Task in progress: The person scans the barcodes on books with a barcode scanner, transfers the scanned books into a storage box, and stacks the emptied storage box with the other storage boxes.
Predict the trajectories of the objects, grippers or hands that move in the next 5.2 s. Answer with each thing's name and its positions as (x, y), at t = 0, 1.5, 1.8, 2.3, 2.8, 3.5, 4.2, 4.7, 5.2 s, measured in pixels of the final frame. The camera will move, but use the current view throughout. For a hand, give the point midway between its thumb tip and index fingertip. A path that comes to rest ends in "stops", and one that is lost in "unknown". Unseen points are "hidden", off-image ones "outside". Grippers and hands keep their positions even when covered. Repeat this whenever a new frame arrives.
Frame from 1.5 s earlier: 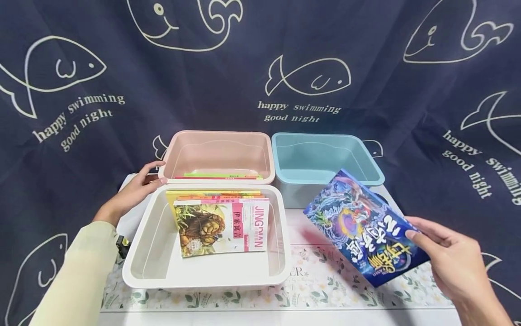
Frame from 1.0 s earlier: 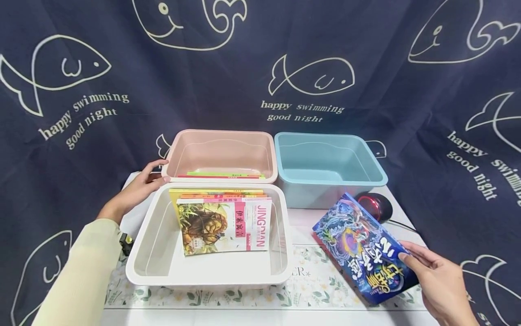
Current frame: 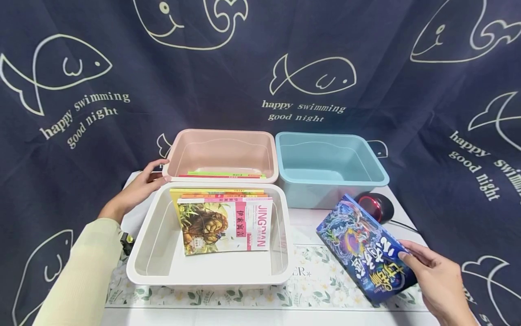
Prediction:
blue illustrated book: (366, 248) (302, 151) (281, 143) (246, 131) (233, 140) (229, 164) (225, 170) stops
right hand: (402, 246) (341, 135) (316, 124) (279, 111) (258, 120) (251, 152) (247, 167) (247, 168) (263, 179)

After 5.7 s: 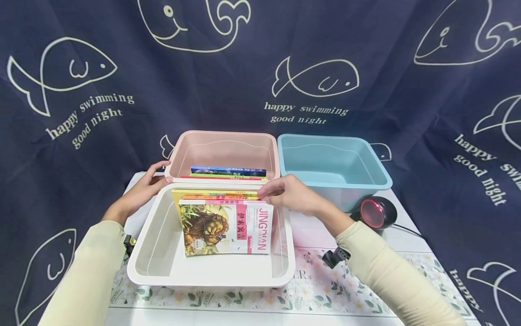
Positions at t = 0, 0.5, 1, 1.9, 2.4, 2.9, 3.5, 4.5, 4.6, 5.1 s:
pink and white book with lion cover: (226, 228) (225, 231) (215, 232) (213, 234) (213, 238) (222, 209) (257, 177) (339, 201) (348, 208) (363, 235)
right hand: (267, 199) (260, 206) (246, 209) (235, 217) (235, 213) (251, 183) (298, 153) (390, 189) (396, 195) (412, 225)

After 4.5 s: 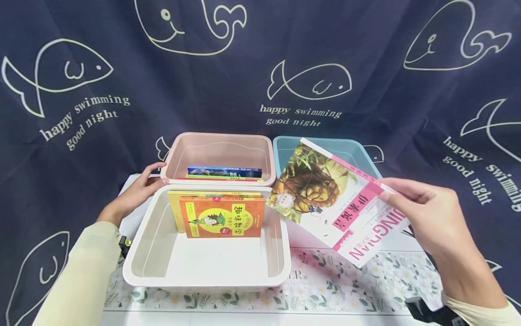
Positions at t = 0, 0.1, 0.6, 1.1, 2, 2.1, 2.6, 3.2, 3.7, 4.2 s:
pink and white book with lion cover: (334, 201) (342, 208) (357, 234) (363, 254) (367, 250) (366, 245) (357, 208) (320, 161) (285, 132) (257, 120)
right hand: (382, 189) (388, 195) (403, 223) (401, 249) (405, 244) (405, 238) (405, 197) (363, 142) (323, 112) (291, 98)

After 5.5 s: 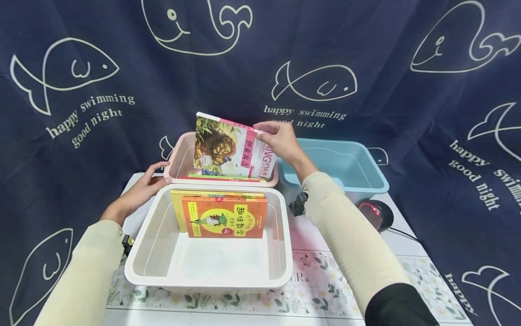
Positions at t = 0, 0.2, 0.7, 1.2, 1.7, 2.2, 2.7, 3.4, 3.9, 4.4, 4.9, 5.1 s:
pink and white book with lion cover: (235, 149) (233, 157) (228, 167) (225, 172) (224, 172) (231, 168) stops
orange book with yellow circle: (225, 217) (225, 217) (225, 217) (225, 217) (225, 217) (225, 217) (225, 217) (224, 219) (212, 224) stops
right hand: (260, 131) (257, 141) (251, 158) (246, 171) (248, 172) (258, 159) (269, 195) (265, 200) (253, 202) (240, 205) (229, 211) (229, 210)

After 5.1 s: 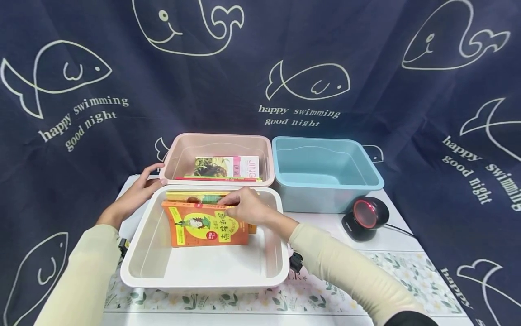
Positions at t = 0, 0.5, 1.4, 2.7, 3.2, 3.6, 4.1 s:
orange book with yellow circle: (207, 225) (212, 230) (240, 187) (311, 192) (340, 204) (355, 224) (361, 252)
right hand: (225, 210) (232, 206) (273, 166) (350, 175) (381, 192) (395, 215) (396, 246)

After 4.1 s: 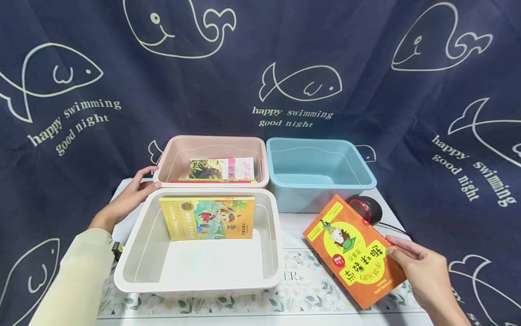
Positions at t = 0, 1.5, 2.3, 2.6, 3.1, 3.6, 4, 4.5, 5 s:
orange book with yellow circle: (356, 251) (327, 187) (264, 143) (238, 139) (224, 146) (220, 165) (218, 173) stops
right hand: (389, 243) (365, 170) (295, 122) (265, 117) (246, 125) (241, 152) (239, 168) (244, 165) (259, 186)

